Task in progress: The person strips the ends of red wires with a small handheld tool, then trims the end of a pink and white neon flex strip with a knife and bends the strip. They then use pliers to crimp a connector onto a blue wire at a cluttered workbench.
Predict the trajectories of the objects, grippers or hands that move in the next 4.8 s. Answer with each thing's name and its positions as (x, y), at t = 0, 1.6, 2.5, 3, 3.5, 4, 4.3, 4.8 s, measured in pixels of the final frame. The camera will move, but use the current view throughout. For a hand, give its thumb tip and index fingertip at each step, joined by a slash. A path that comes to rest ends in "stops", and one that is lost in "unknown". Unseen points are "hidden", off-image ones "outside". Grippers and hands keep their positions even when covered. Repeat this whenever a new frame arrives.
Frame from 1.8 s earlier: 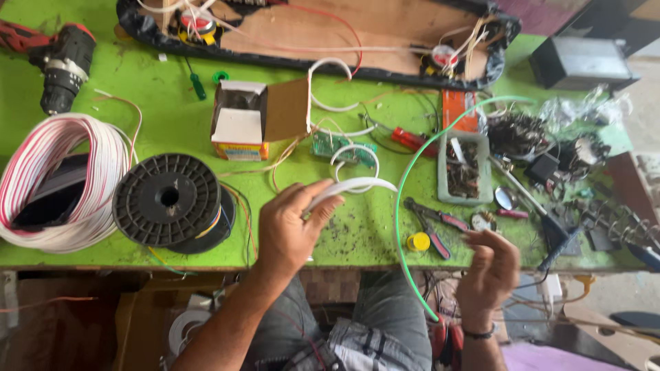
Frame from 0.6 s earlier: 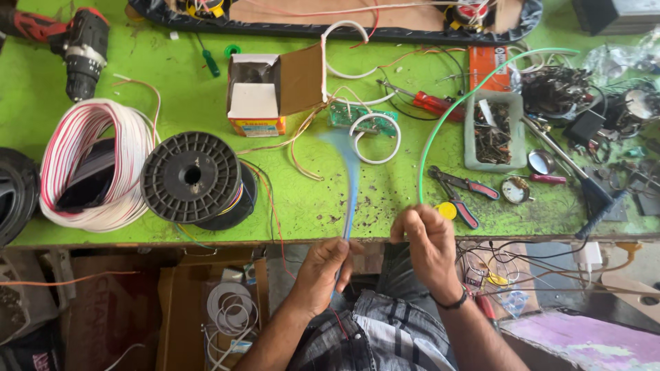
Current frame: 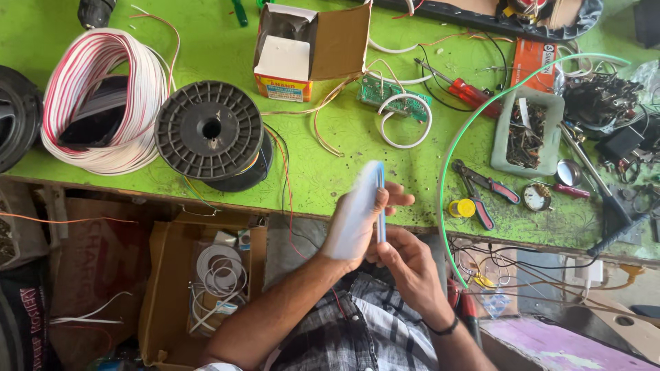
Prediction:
blue and white neon flex strip: (375, 180) (361, 214) (391, 202) (437, 205) (448, 204) (457, 198) (417, 212) (382, 180)
left hand: (382, 192)/(397, 195) (354, 166)/(368, 157) (316, 170)/(329, 168) (358, 172)/(364, 162) (370, 176)/(378, 167) (380, 190)/(383, 168) (377, 194)/(388, 171) (398, 248)/(400, 221)
right hand: (384, 247)/(376, 242) (407, 263)/(397, 263) (504, 255)/(491, 240) (543, 245)/(530, 239) (553, 249)/(537, 246) (533, 248)/(520, 240) (455, 257)/(453, 241) (408, 252)/(410, 225)

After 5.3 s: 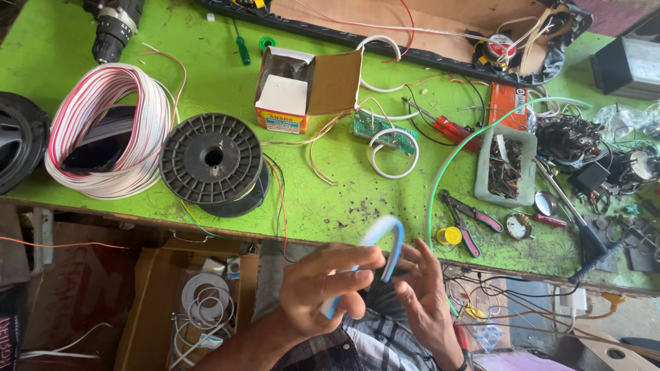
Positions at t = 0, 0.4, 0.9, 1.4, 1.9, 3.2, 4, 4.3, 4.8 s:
blue and white neon flex strip: (379, 227) (395, 237) (395, 199) (386, 195) (385, 194) (339, 190) (334, 158) stops
curled white neon strip offcut: (361, 47) (361, 47) (361, 47) (385, 21) (294, 26) stops
left hand: (362, 308)/(367, 274) (317, 211)/(331, 208) (340, 200)/(332, 187) (339, 196)/(331, 184) (340, 194)/(330, 187) (358, 247)/(367, 233) (358, 211)/(361, 197) (352, 218)/(354, 204) (359, 221)/(361, 208)
right hand: (403, 287)/(416, 248) (413, 286)/(401, 276) (421, 125)/(423, 117) (380, 9)/(380, 11) outside (356, 261)/(363, 245) (363, 235)/(360, 226) (362, 242)/(363, 224) (355, 241)/(361, 227)

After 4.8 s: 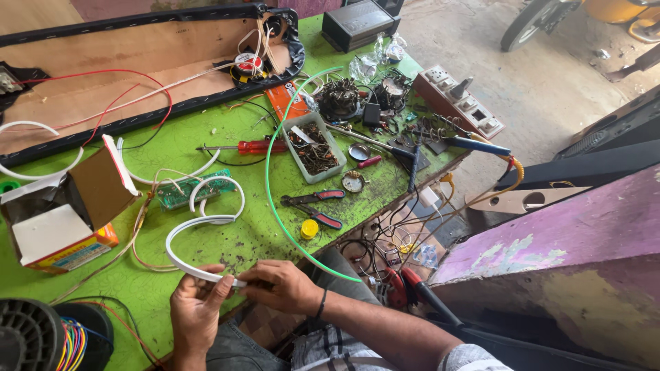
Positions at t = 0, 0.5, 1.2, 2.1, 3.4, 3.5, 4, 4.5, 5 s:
blue and white neon flex strip: (169, 245) (174, 259) (166, 248) (171, 247) (165, 266) (159, 258) (164, 259) (166, 256) (170, 256)
left hand: (232, 274)/(228, 261) (243, 268)/(241, 257) (245, 274)/(244, 260) (250, 282)/(246, 268) (246, 286)/(240, 277) (247, 283)/(239, 276) (247, 288)/(238, 276) (222, 265)/(233, 267) (196, 266)/(218, 263)
right hand: (241, 293)/(237, 278) (234, 290)/(233, 278) (236, 285)/(235, 273) (246, 288)/(245, 278) (308, 268)/(305, 254) (465, 184)/(440, 169) outside (362, 236)/(358, 227) (315, 273)/(312, 268)

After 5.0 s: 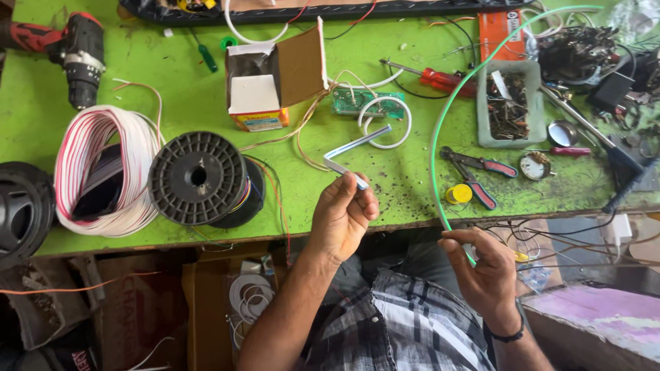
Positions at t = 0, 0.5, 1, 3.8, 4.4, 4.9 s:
blue and white neon flex strip: (328, 158) (328, 155) (330, 147) (319, 155) (293, 198) (344, 236)
blue-handled cutting pliers: hidden hidden hidden hidden (421, 244) (453, 256)
left hand: (345, 178)/(362, 184) (349, 179)/(366, 186) (344, 179)/(364, 187) (350, 221)/(364, 199) (372, 235)/(384, 222) (280, 189)/(289, 181)
right hand: (446, 241)/(445, 234) (443, 240)/(445, 233) (442, 239)/(443, 233) (602, 260)/(595, 253) (390, 260)/(409, 257) (438, 272)/(450, 266)

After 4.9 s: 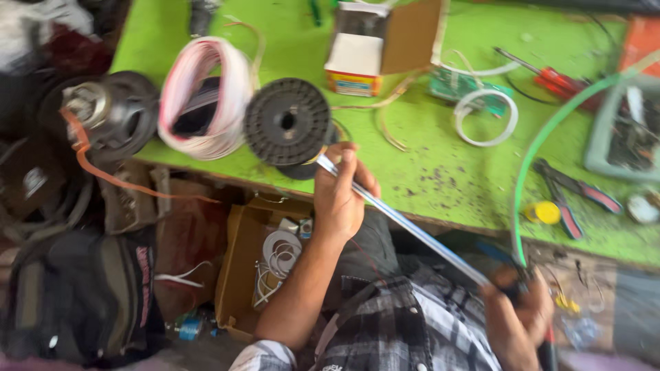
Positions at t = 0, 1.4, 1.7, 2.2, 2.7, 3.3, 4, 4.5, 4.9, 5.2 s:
blue and white neon flex strip: (402, 221) (438, 233) (396, 206) (396, 233) (427, 212) (386, 198) (384, 199) (420, 235) (411, 238) (410, 238)
blue-handled cutting pliers: (510, 276) (578, 284) (514, 274) (453, 317) (495, 280) (462, 264) (459, 267) (455, 264) (447, 268) (441, 264)
left hand: (356, 156)/(366, 151) (414, 282)/(462, 234) (450, 233)/(459, 239) (416, 189)/(431, 201) (420, 194)/(432, 210) (429, 217)/(432, 222) (424, 221)/(427, 230) (420, 221)/(424, 232) (409, 224)/(414, 235) (404, 221)/(415, 235)
right hand: (487, 286)/(504, 285) (534, 277)/(560, 284) (481, 280)/(503, 266) (450, 318)/(458, 302) (465, 283)/(488, 243) (441, 270)/(463, 222) (441, 276)/(453, 233) (438, 271)/(459, 223) (434, 275)/(443, 231) (427, 274)/(439, 226)

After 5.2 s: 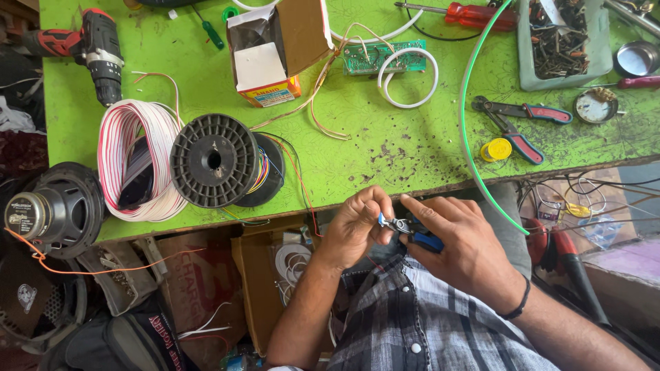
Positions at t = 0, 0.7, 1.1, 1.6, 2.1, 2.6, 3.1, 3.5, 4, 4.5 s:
blue and white neon flex strip: (382, 220) (385, 213) (390, 214) (377, 216) (369, 209) (364, 207) (363, 210) (376, 219) (386, 225) (386, 226)
blue-handled cutting pliers: (419, 234) (418, 227) (418, 224) (436, 218) (427, 237) (427, 238) (427, 236) (425, 235) (421, 233) (422, 228)
left hand: (368, 206)/(387, 213) (376, 199)/(388, 210) (381, 199)/(393, 212) (382, 209)/(389, 213) (383, 215)/(388, 215) (385, 217)/(390, 218) (386, 217)/(389, 218) (384, 214)/(389, 220) (380, 210)/(387, 218) (379, 208)/(387, 218)
right hand: (410, 247)/(403, 198) (411, 239)/(408, 193) (409, 238)/(407, 183) (413, 233)/(406, 201) (414, 245)/(418, 197) (414, 245)/(418, 197) (420, 252)/(416, 200) (413, 247)/(412, 195) stops

